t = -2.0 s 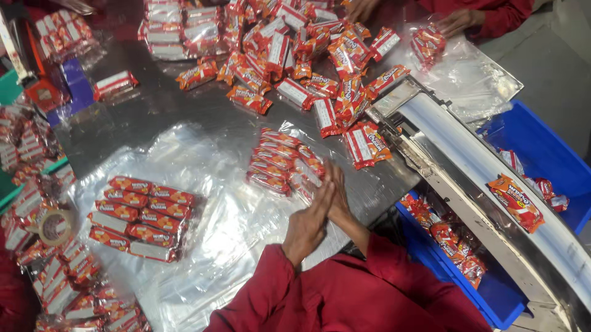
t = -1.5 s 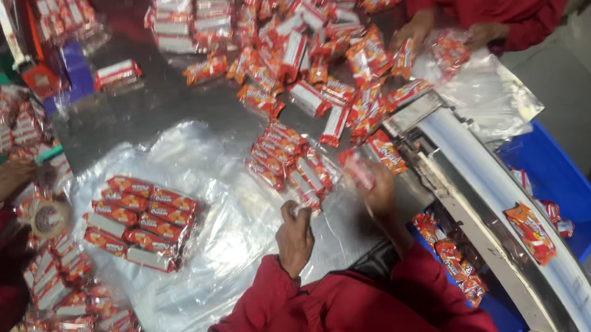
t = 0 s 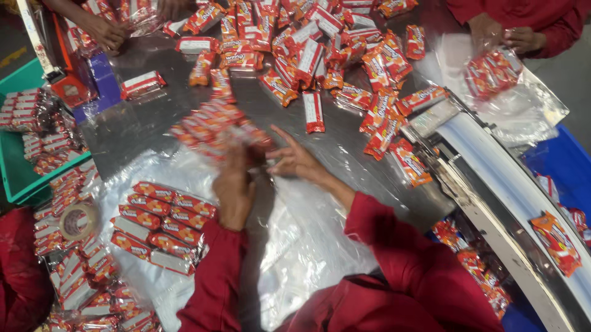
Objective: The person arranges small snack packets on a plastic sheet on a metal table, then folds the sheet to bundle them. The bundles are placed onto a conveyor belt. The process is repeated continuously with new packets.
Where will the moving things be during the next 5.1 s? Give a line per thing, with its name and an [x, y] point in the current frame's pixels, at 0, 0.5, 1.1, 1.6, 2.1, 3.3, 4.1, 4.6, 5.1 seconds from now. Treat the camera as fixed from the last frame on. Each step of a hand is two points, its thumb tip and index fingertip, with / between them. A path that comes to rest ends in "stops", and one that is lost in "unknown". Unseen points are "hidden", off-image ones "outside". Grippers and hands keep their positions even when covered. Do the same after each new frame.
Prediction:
clear plastic bag of snack packets: [220, 131] [139, 103] [139, 103] [139, 103] [139, 103] [139, 103] hidden hidden hidden
clear plastic bag of snack packets: hidden [288, 150] [288, 150] [305, 162] [315, 192] [312, 194] [326, 193] [349, 179] [355, 186]
handful of red and white snack packets: [308, 61] [278, 66] [300, 30] [297, 78] [359, 179] [329, 204] [374, 203] [395, 168] [395, 168]
handful of red snack packets: hidden hidden hidden hidden hidden hidden [491, 182] [458, 134] [458, 146]
left hand: [261, 177]/[248, 143] [312, 191]/[299, 178] [312, 191]/[306, 171] [309, 192]/[303, 177] [331, 232]/[330, 213] [297, 201]/[298, 200] [332, 247]/[336, 227] [345, 233]/[353, 211] [340, 226]/[341, 206]
right hand: [284, 162]/[285, 127] [286, 93]/[288, 69] [294, 54]/[306, 26] [315, 107]/[311, 69] [359, 196]/[363, 160] [328, 222]/[352, 188] [324, 210]/[333, 193] [454, 164]/[461, 142] [425, 170]/[443, 144]

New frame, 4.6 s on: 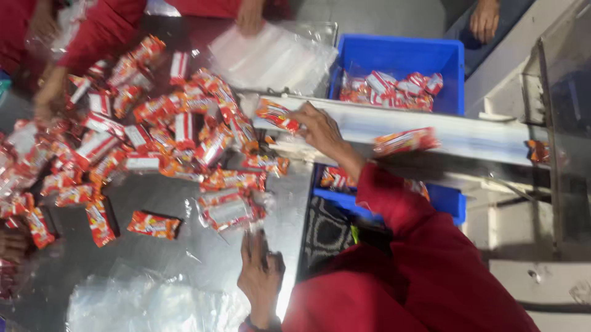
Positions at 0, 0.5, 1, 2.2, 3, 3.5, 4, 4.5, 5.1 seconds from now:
clear plastic bag of snack packets: [229, 214] [248, 210] [229, 211] [189, 224] [205, 232] [208, 235] [220, 226] [219, 226] [238, 210]
handful of red snack packets: [278, 115] [276, 129] [234, 254] [172, 254] stops
handful of orange snack packets: hidden hidden hidden hidden [308, 106] [277, 125] [245, 227] [244, 217] [244, 217]
handful of orange snack packets: hidden hidden hidden hidden hidden hidden [363, 123] [306, 118] [283, 207]
left hand: [265, 254]/[257, 232] [260, 249]/[250, 233] [251, 260]/[224, 239] [237, 264]/[223, 240] [260, 270]/[256, 245] [250, 279]/[242, 246] [286, 267]/[272, 231] [265, 258]/[263, 254] [265, 256]/[252, 234]
right hand: [301, 135]/[290, 116] [282, 157]/[279, 128] [262, 247]/[245, 231] [286, 222]/[278, 205] [310, 130]/[300, 105] [290, 152]/[284, 113] [257, 237]/[252, 202] [303, 140]/[296, 118] [290, 215]/[278, 191]

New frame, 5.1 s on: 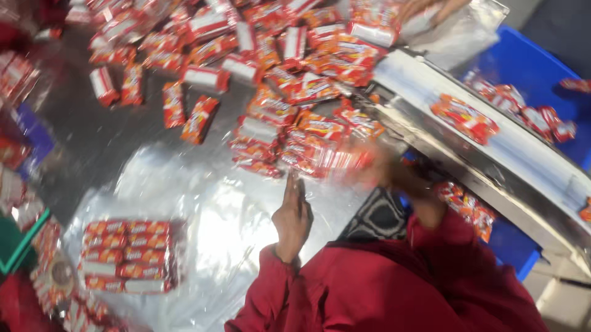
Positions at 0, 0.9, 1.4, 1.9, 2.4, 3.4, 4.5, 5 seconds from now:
clear plastic bag of snack packets: [282, 150] [135, 107] stops
clear plastic bag of snack packets: hidden hidden hidden hidden hidden [228, 241] [238, 215] [263, 211]
handful of red and orange snack packets: hidden hidden [291, 129] [306, 224] [306, 207] [305, 175] [285, 183] [299, 186]
left hand: [300, 201]/[297, 176] [220, 213]/[208, 183] [229, 256]/[224, 231] [251, 249]/[239, 220] [255, 240]/[238, 218] [231, 242]/[219, 231] [233, 219]/[228, 218] [256, 209]/[254, 213]
right hand: [344, 174]/[341, 146] [263, 131]/[255, 100] [296, 123]/[293, 110] [293, 184]/[289, 184] [340, 150]/[342, 121] [316, 179]/[309, 153] [298, 201]/[282, 165] [319, 205]/[303, 173]

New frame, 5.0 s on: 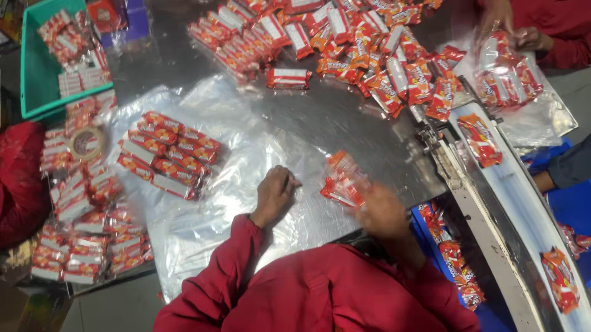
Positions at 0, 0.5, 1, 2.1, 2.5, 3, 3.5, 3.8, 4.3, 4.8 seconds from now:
clear plastic bag of snack packets: [300, 184] [298, 168] [325, 168] [346, 147] [339, 148] [317, 139] [301, 127] [305, 124] [304, 118] [306, 123]
handful of red and orange snack packets: [344, 181] [313, 168] [329, 170] [344, 141] [344, 141] [316, 124] [313, 111] stops
handful of orange snack packets: hidden hidden [440, 94] [445, 74] [358, 175] [316, 154] [290, 128] stops
handful of red and white snack packets: hidden hidden hidden hidden hidden hidden [386, 85] [386, 76] [388, 55] [353, 84]
left hand: [296, 180]/[291, 182] [281, 167]/[281, 167] [305, 183]/[308, 153] [333, 188]/[339, 164] [330, 189]/[334, 159] [329, 198]/[341, 164] [299, 186]/[299, 149] [305, 184]/[305, 145] [305, 181]/[309, 148] [307, 184]/[312, 155]
right hand: [351, 206]/[354, 172] [311, 191]/[331, 155] [323, 185]/[327, 166] [417, 107]/[443, 77] [372, 180]/[367, 156] [339, 161]/[338, 146] [331, 162]/[331, 146] [389, 90]/[404, 73] [377, 75]/[399, 48] [355, 114]/[367, 74]

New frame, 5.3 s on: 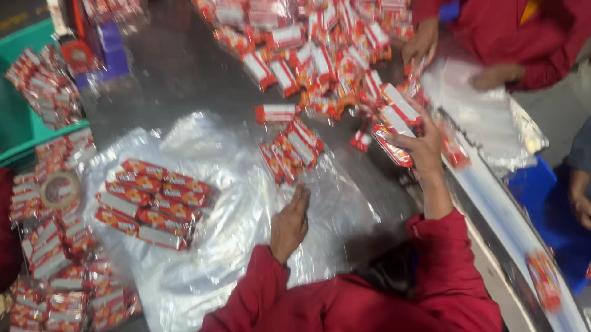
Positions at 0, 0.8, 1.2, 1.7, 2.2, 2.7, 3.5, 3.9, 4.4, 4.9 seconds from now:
clear plastic bag of snack packets: [295, 159] [301, 159] [313, 181] [310, 172] [292, 155] [304, 153] [310, 166] [305, 158] [233, 52] [233, 52]
clear plastic bag of snack packets: hidden hidden hidden hidden hidden hidden hidden hidden [310, 169] [333, 152]
handful of red and white snack packets: [395, 127] [373, 196] [341, 214] [333, 197] hidden hidden [331, 176] hidden hidden hidden
handful of red snack packets: hidden hidden hidden [285, 82] [271, 79] [339, 168] [333, 214] [311, 177] hidden hidden
handful of red and orange snack packets: hidden hidden hidden hidden hidden hidden hidden [362, 143] [403, 153] [379, 184]
left hand: [301, 215]/[307, 191] [299, 219]/[310, 197] [318, 235]/[327, 198] [321, 222]/[321, 194] [325, 221]/[331, 193] [328, 220]/[328, 191] [317, 225]/[318, 186] [327, 215]/[337, 180] [310, 191]/[303, 175] [326, 191]/[326, 189]
right hand: [382, 137]/[403, 97] [371, 212]/[370, 175] [336, 209]/[340, 187] [348, 177]/[356, 170] [287, 108]/[287, 87] [344, 187]/[344, 164] [325, 232]/[336, 201] [329, 174]/[330, 171] [365, 169]/[372, 157] [375, 204]/[380, 189]

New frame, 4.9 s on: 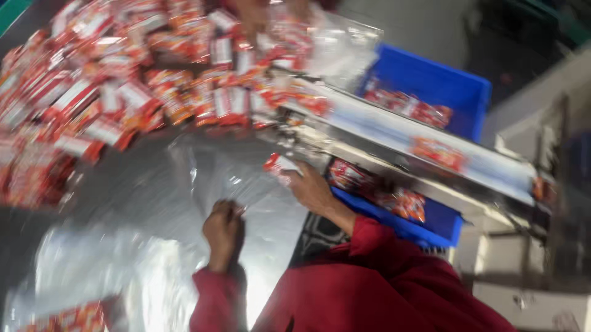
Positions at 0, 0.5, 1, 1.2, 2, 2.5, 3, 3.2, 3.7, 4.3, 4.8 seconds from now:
clear plastic bag of snack packets: [217, 175] [195, 207] [211, 197] [218, 194] [228, 199] [256, 194] [229, 176] [229, 174] [218, 187] [243, 158] [224, 186]
handful of red and orange snack packets: [281, 168] [345, 103] [329, 90] [267, 179] [254, 201] [254, 185] [242, 180] [235, 175] [224, 185] [253, 161] [212, 179]
handful of orange snack packets: hidden hidden hidden hidden hidden hidden hidden [423, 140] [347, 102] [309, 151] [264, 208]
left hand: [238, 212]/[237, 210] [244, 225]/[237, 225] [236, 227]/[237, 227] [249, 211]/[247, 208] [243, 232]/[221, 200] [273, 218]/[272, 185] [253, 219]/[237, 198] [259, 223]/[237, 199] [250, 222]/[243, 207] [250, 216]/[247, 196] [261, 231]/[245, 198]
right hand: [291, 185]/[285, 170] [336, 130]/[336, 109] [332, 123]/[339, 78] [270, 204]/[271, 154] [259, 212]/[248, 181] [263, 193]/[267, 174] [280, 225]/[268, 212] [254, 212]/[241, 201] [354, 112]/[354, 88] [314, 166]/[317, 145] [274, 223]/[272, 197]

